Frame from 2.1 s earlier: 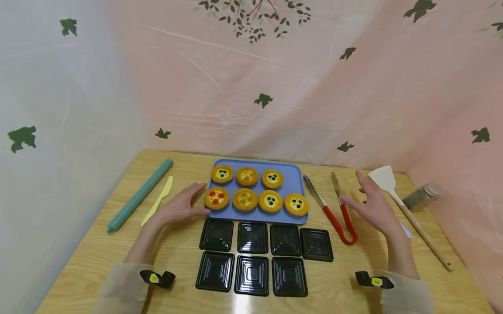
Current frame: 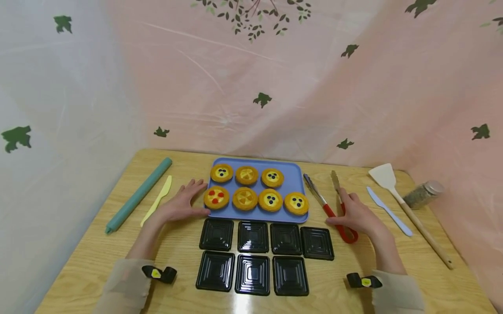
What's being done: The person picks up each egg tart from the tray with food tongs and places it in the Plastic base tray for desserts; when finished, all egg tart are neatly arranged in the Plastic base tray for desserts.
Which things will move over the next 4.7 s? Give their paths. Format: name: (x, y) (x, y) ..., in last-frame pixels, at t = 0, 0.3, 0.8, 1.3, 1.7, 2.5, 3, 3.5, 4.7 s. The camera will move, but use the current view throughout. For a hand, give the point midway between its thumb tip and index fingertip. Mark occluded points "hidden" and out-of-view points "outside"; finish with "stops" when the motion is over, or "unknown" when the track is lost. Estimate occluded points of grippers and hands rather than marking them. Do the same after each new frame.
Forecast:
red-handled metal tongs: (335, 206) (337, 206) (341, 205) (351, 199) (357, 187) (311, 156) (284, 151) (261, 157) (254, 164)
right hand: (332, 205) (335, 205) (339, 205) (351, 199) (355, 188) (311, 164) (285, 159) (264, 165) (257, 169)

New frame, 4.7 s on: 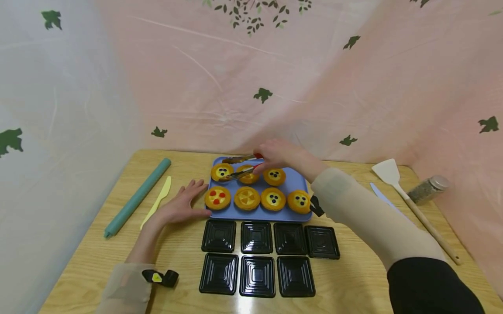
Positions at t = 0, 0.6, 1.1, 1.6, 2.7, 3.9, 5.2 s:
red-handled metal tongs: (255, 163) (255, 164) (254, 163) (256, 158) (274, 200) (269, 223) (268, 225)
blueberry egg tart: (222, 173) (221, 173) (221, 172) (221, 165) (230, 199) (224, 228) (224, 231)
right hand: (258, 168) (257, 170) (257, 169) (260, 165) (276, 206) (271, 228) (269, 231)

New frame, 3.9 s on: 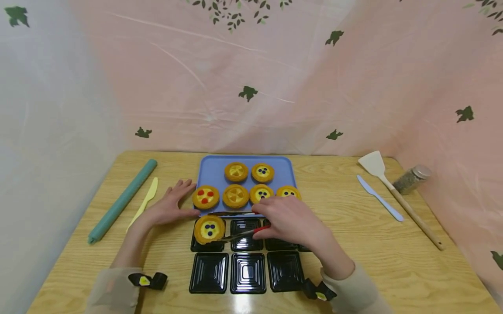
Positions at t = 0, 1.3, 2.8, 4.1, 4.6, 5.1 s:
red-handled metal tongs: (254, 223) (253, 225) (255, 215) (273, 160) stops
right hand: (256, 228) (254, 231) (255, 219) (275, 165) stops

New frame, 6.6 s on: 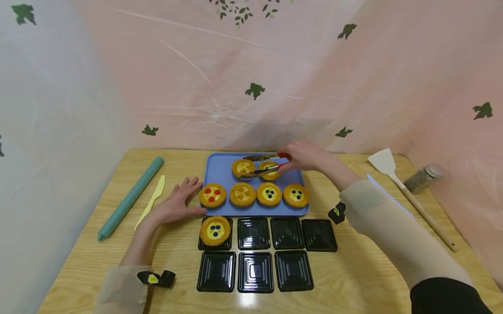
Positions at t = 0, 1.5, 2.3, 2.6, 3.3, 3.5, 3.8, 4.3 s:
red-handled metal tongs: (279, 161) (309, 190) (311, 222) (309, 223) (306, 225) stops
egg tart with yellow fruit pieces: (243, 168) (259, 195) (262, 230) (261, 231) (259, 235) stops
right hand: (281, 168) (307, 196) (311, 227) (309, 228) (305, 231) stops

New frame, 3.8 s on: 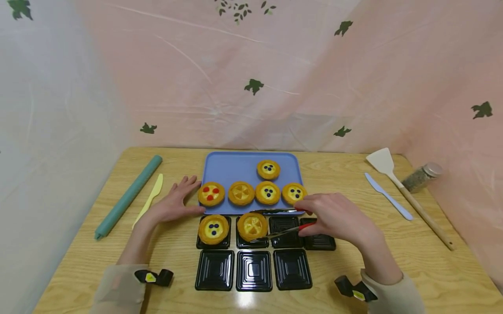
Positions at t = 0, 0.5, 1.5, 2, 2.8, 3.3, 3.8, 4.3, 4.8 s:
red-handled metal tongs: (298, 219) (297, 219) (298, 220) (298, 220) (299, 220) (304, 207) (314, 169) (311, 163) (308, 163)
right hand: (297, 224) (297, 224) (297, 225) (297, 225) (298, 227) (303, 211) (313, 175) (310, 167) (307, 167)

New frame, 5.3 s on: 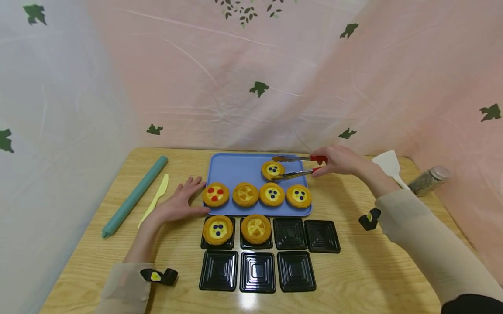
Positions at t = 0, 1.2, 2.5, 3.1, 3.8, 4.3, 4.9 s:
red-handled metal tongs: (311, 165) (310, 161) (336, 185) (336, 206) (337, 210) stops
blueberry egg tart: (273, 171) (274, 167) (288, 186) (290, 211) (292, 218) (291, 221) (291, 222)
right hand: (312, 169) (310, 164) (334, 190) (335, 210) (336, 213) stops

